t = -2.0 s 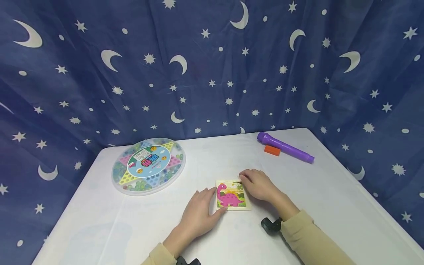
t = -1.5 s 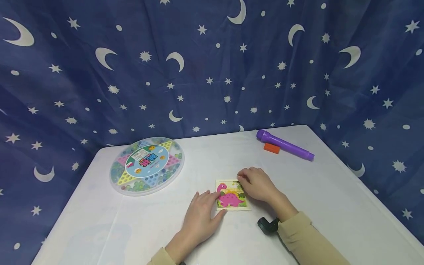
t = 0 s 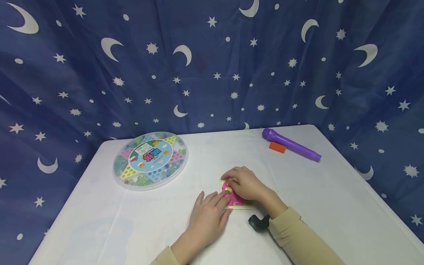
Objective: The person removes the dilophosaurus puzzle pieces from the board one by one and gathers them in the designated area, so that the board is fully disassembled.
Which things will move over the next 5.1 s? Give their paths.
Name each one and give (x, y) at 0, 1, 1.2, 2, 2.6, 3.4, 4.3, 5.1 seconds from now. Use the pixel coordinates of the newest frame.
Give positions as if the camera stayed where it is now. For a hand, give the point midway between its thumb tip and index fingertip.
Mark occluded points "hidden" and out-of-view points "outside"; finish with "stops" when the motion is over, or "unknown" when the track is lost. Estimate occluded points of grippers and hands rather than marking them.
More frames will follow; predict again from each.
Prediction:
puzzle piece with pink dinosaur head: (225, 184) (226, 184) (226, 183) (226, 184) (226, 183) (225, 183) (243, 171) (263, 173)
right hand: (224, 181) (225, 182) (225, 182) (224, 182) (226, 181) (226, 179) (245, 166) (264, 167)

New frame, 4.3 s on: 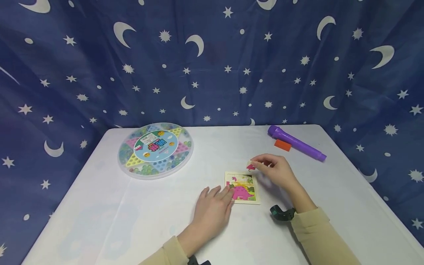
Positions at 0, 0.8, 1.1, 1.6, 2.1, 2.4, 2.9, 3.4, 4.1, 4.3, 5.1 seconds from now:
puzzle piece with pink dinosaur head: (251, 166) (271, 170) stops
right hand: (252, 162) (270, 164) (271, 164) (257, 167) (241, 175) (239, 175) (234, 179) (236, 178) (239, 178) (238, 178) (241, 176)

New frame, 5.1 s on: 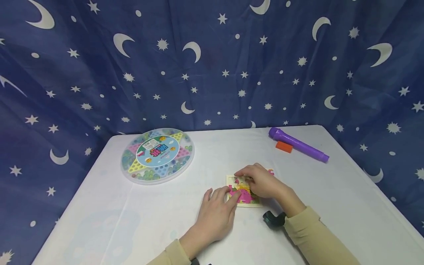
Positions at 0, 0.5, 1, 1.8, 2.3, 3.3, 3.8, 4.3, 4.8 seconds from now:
cream puzzle piece with pink tip: (239, 180) (240, 180) (239, 181) (239, 181) (247, 168) (267, 167) (279, 169) (284, 171) (284, 172)
right hand: (241, 179) (241, 180) (242, 181) (242, 178) (248, 167) (267, 164) (280, 166) (285, 167) (287, 167)

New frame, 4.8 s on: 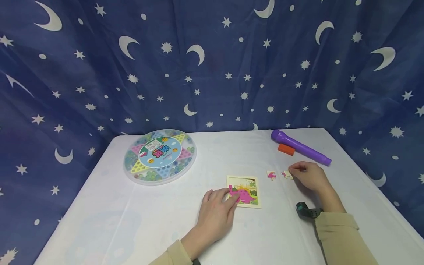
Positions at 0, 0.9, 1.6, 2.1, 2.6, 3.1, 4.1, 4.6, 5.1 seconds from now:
right hand: (289, 170) (278, 167) (264, 174) (254, 182) (252, 184) (252, 184) (252, 183) (254, 184) (255, 186)

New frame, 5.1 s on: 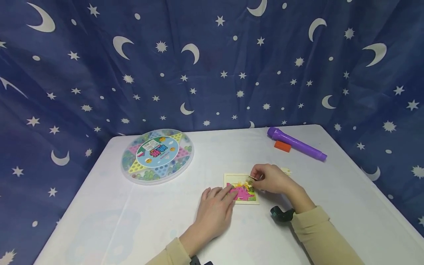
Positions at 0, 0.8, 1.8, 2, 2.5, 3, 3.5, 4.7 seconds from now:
puzzle piece with green leaves: (251, 179) (249, 178) (259, 172) (268, 167) (298, 166) (302, 171) stops
right hand: (252, 183) (249, 183) (258, 172) (270, 167) (298, 164) (303, 168) (304, 170) (256, 171)

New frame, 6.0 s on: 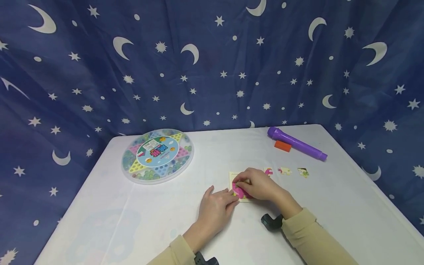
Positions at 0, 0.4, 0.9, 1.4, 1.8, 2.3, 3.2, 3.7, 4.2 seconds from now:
puzzle piece with pink dinosaur neck: (236, 186) (236, 186) (236, 185) (236, 184) (237, 184) (244, 181) (270, 179) stops
right hand: (235, 184) (236, 184) (237, 182) (237, 185) (238, 184) (243, 180) (270, 177) stops

